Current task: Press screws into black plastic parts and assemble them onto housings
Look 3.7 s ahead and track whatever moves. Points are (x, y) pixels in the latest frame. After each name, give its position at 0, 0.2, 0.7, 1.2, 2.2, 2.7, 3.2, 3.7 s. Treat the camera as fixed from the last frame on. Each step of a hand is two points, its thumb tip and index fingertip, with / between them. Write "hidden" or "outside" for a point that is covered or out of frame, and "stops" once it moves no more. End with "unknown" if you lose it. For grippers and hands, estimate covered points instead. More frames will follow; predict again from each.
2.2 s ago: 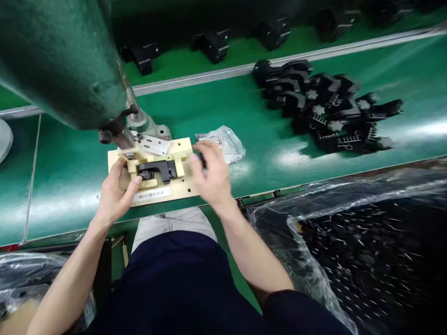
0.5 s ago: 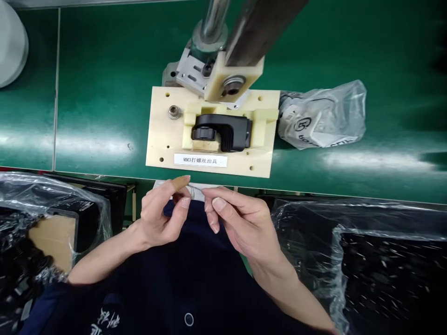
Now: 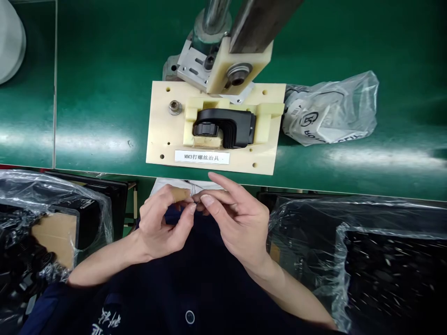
small metal screw: (193, 197) (196, 196) (191, 199) (191, 198) (196, 196) (216, 104) (218, 93) (222, 94)
left hand: (191, 206)/(195, 193) (193, 203)/(193, 184) (188, 203)/(184, 174) (191, 190)/(183, 167) (189, 199)/(193, 175) (208, 126)/(200, 61) (226, 108)/(212, 14) (233, 101)/(203, 3)
right hand: (200, 195)/(204, 170) (201, 193)/(211, 167) (194, 198)/(217, 181) (194, 198)/(193, 203) (199, 197)/(198, 201) (222, 102)/(213, 109) (223, 90)/(212, 102) (224, 91)/(215, 106)

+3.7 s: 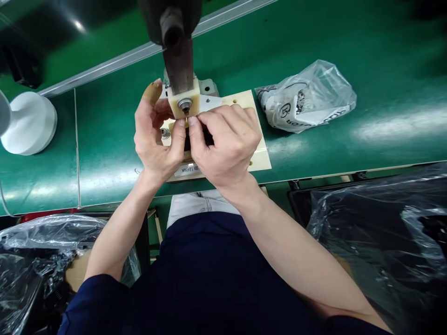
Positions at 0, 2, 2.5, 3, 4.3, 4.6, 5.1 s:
black curved plastic part: (205, 136) (205, 136) (205, 136) (205, 136) (205, 136) (209, 128) (240, 183)
left hand: (191, 123)/(152, 78) (177, 125)/(165, 85) (174, 130)/(163, 97) (142, 137)/(120, 107) (139, 171)/(135, 159) (133, 177)/(126, 164) (211, 206)/(196, 167)

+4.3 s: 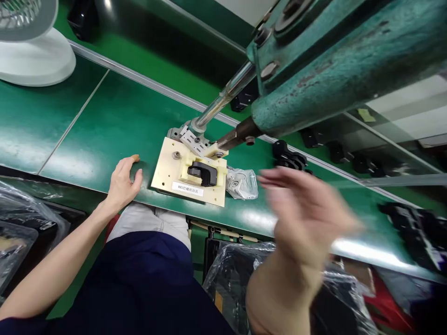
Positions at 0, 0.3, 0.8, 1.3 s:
black curved plastic part: (203, 173) (211, 173) (210, 213) (243, 231)
left hand: (140, 169)/(141, 158) (138, 172)/(138, 159) (200, 220)/(202, 192) (201, 243)/(200, 212)
right hand: (242, 196)/(254, 169) (210, 183)/(216, 164) (221, 224)/(227, 229) (251, 238)/(280, 240)

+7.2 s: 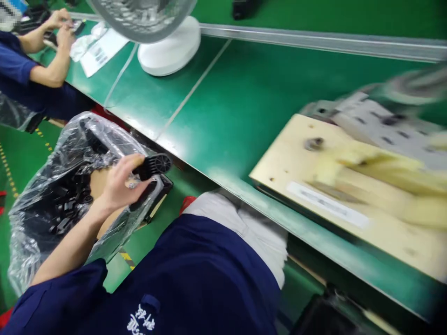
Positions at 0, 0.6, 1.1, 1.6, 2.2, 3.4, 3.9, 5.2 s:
black curved plastic part: (151, 167) (291, 270) (310, 283) (410, 211) (392, 197) stops
small metal screw: hidden hidden hidden hidden hidden outside (365, 280) (441, 171)
left hand: (147, 177)/(142, 158) (262, 288)/(270, 300) (293, 315)/(301, 334) (305, 319)/(332, 330) (284, 271)/(320, 278) (419, 324)/outside (351, 272)/(394, 263) outside

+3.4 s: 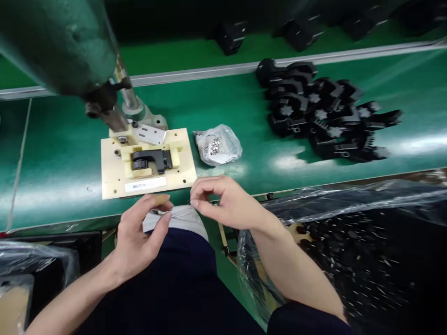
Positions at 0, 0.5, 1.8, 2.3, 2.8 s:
small metal screw: (191, 200) (147, 213) (135, 144) (137, 141) (133, 143)
left hand: (166, 214)/(169, 200) (144, 214)/(141, 198) (127, 143)/(117, 127) (136, 144)/(120, 117) (134, 142)/(108, 111)
right hand: (194, 200)/(197, 207) (153, 209)/(155, 217) (136, 144)/(134, 150) (138, 139)/(137, 144) (135, 139)/(137, 147)

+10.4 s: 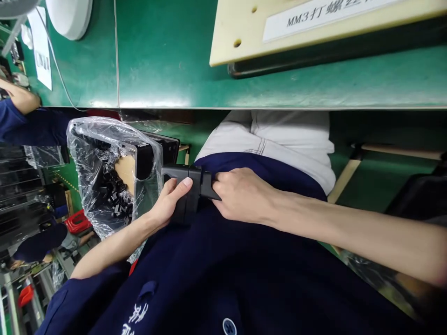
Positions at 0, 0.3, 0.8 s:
black curved plastic part: (209, 185) (213, 185) (220, 183)
black rectangular housing: (182, 193) (191, 187) (198, 187)
left hand: (191, 174)/(192, 181) (198, 163)/(198, 182) (205, 160)/(210, 183)
right hand: (213, 193)/(220, 195) (215, 192)/(220, 196) (240, 191)/(240, 197)

